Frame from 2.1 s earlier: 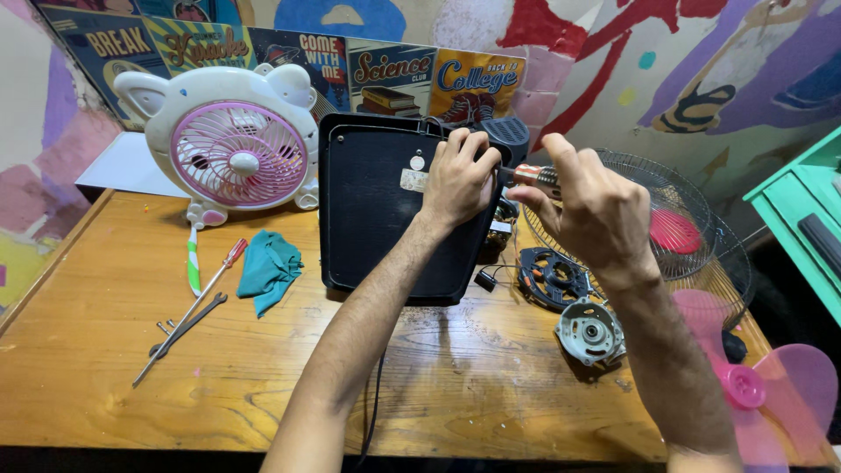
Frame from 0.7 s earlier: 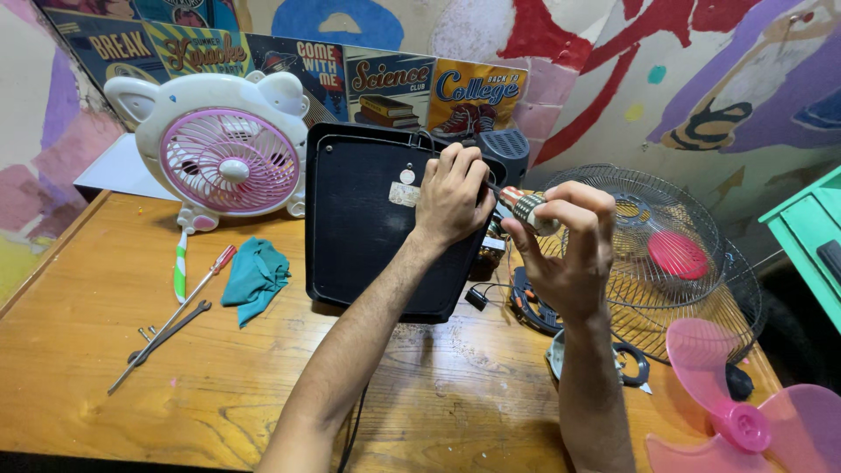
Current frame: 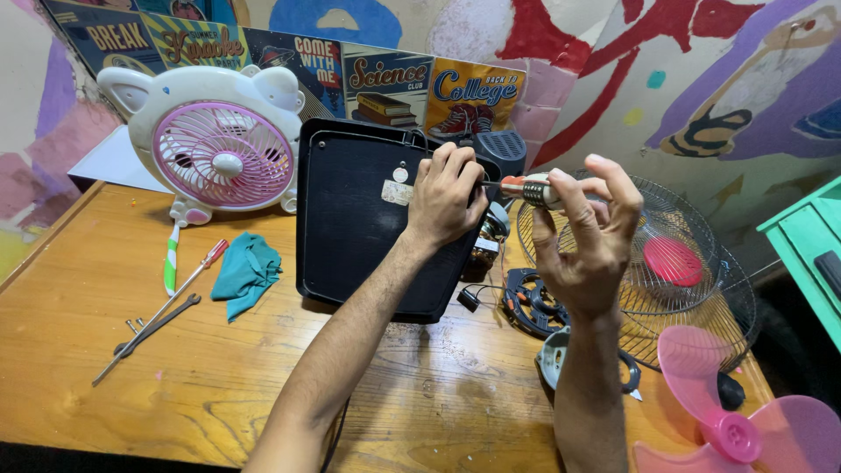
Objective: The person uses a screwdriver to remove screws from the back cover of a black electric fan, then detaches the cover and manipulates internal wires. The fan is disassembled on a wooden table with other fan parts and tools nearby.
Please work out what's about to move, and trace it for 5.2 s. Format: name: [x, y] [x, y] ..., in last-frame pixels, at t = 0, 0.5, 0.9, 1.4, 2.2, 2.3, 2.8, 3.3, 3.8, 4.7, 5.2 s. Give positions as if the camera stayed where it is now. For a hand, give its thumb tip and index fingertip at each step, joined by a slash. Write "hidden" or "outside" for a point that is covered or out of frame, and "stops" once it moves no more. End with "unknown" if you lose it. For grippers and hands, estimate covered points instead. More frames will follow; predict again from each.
screwdriver with stars-and-stripes handle: [526, 189] [524, 198] [521, 196] [515, 195] [537, 188] [544, 191] [535, 195] [522, 195] [532, 201] [534, 196] [545, 197]
right hand: [535, 206]/[558, 176] [518, 213]/[560, 194] [492, 230]/[541, 198] [506, 215]/[519, 203] [548, 205]/[573, 191] [526, 222]/[584, 196] [527, 223]/[557, 205] [523, 216]/[547, 196] [513, 223]/[552, 205] [538, 215]/[561, 193] [522, 216]/[574, 186]

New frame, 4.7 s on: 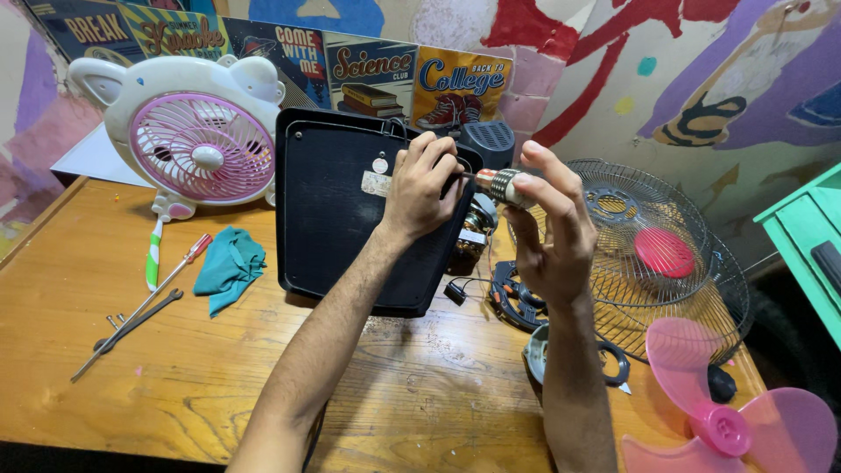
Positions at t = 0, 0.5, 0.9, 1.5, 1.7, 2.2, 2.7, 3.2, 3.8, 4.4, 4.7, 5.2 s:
screwdriver with stars-and-stripes handle: [499, 184] [509, 185] [495, 176] [485, 180] [480, 188] [483, 176] [480, 183] [470, 192] [466, 187] [484, 196] [457, 206] [473, 199]
right hand: [505, 203]/[525, 181] [487, 205]/[537, 173] [502, 195]/[514, 173] [482, 201]/[490, 189] [462, 221]/[488, 199] [499, 196]/[512, 178] [487, 207]/[499, 193] [469, 221]/[483, 199] [464, 230]/[475, 195] [475, 211]/[500, 163] [463, 230]/[456, 188] [479, 231]/[461, 199]

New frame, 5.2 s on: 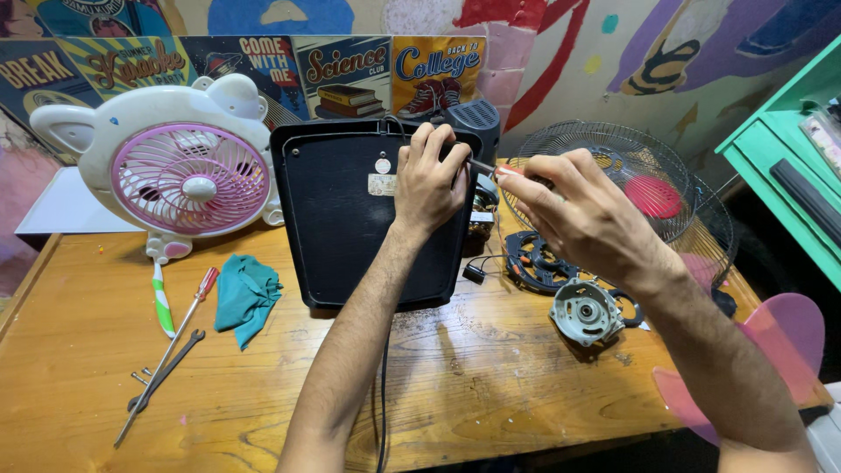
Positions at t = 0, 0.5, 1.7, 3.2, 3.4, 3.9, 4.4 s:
screwdriver with stars-and-stripes handle: [513, 175] [530, 179] [698, 203] [723, 225] [696, 215] [567, 191] [415, 187]
left hand: [462, 165]/[464, 152] [461, 161]/[463, 150] [605, 275]/[615, 264] [657, 273]/[645, 260] [668, 243]/[657, 228] [560, 189]/[566, 185] [409, 199]/[425, 201]
right hand: [520, 205]/[504, 176] [542, 207]/[526, 184] [699, 222]/[718, 199] [720, 245]/[751, 225] [697, 238]/[735, 220] [575, 225]/[596, 206] [455, 216]/[457, 181]

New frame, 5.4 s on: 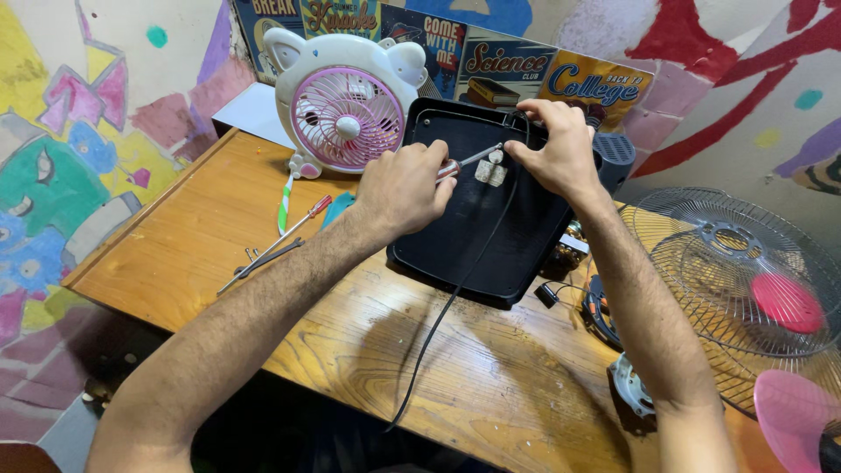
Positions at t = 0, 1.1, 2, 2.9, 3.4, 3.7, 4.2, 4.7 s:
screwdriver with stars-and-stripes handle: [453, 167] [492, 149] [496, 146] [497, 144] hidden hidden hidden hidden
left hand: [451, 182]/[435, 165] [467, 160]/[451, 160] [479, 167]/[464, 157] [481, 158]/[470, 142] [493, 154]/[485, 153] [494, 150]/[476, 151] [487, 148]/[472, 146] [476, 162]/[474, 145]
right hand: [508, 149]/[521, 109] [507, 145]/[521, 104] [510, 142]/[521, 109] [513, 138]/[524, 104] [509, 140]/[520, 105] [509, 138]/[520, 104] [499, 147]/[506, 132] [499, 148]/[505, 134]

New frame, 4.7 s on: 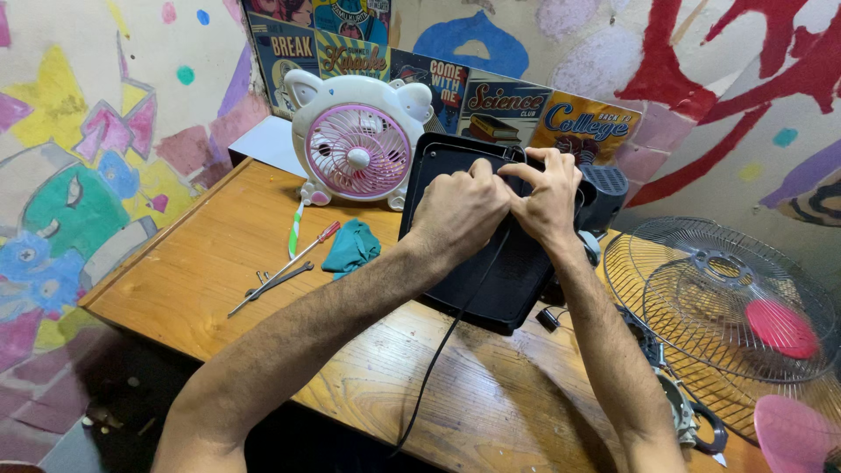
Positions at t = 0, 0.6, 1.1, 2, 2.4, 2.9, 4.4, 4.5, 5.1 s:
left hand: [480, 198]/[478, 183] [485, 194]/[481, 190] [482, 194]/[478, 186] [489, 184]/[479, 177] [490, 185]/[495, 169] [472, 202]/[490, 170] [464, 185]/[460, 180] [486, 183]/[461, 179] [486, 187]/[458, 175]

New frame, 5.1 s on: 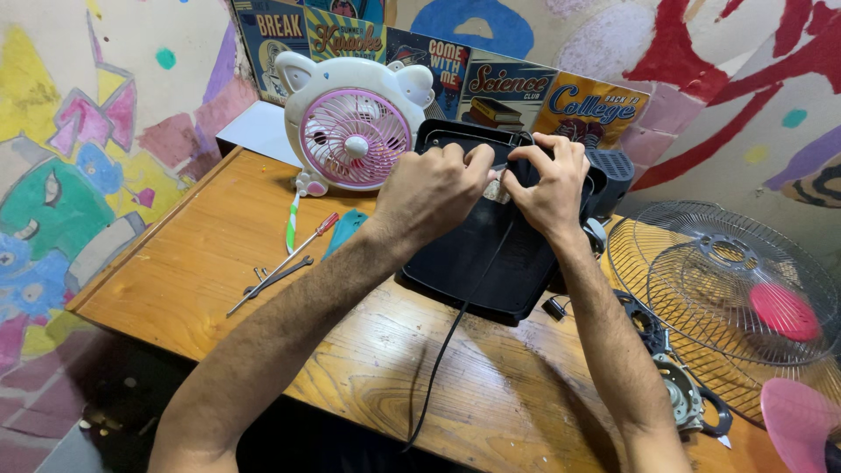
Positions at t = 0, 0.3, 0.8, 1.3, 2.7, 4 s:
screwdriver with stars-and-stripes handle: [495, 171] [490, 172] [449, 172] [431, 192] [455, 229] [633, 323]
left hand: [494, 175]/[465, 163] [454, 186]/[463, 163] [449, 183]/[425, 179] [421, 199]/[415, 194] [439, 242]/[434, 232] [628, 324]/[615, 308]
right hand: [506, 173]/[515, 159] [506, 174]/[514, 161] [505, 175]/[512, 164] [508, 182]/[511, 164] [580, 199]/[585, 188] [728, 406]/[730, 411]

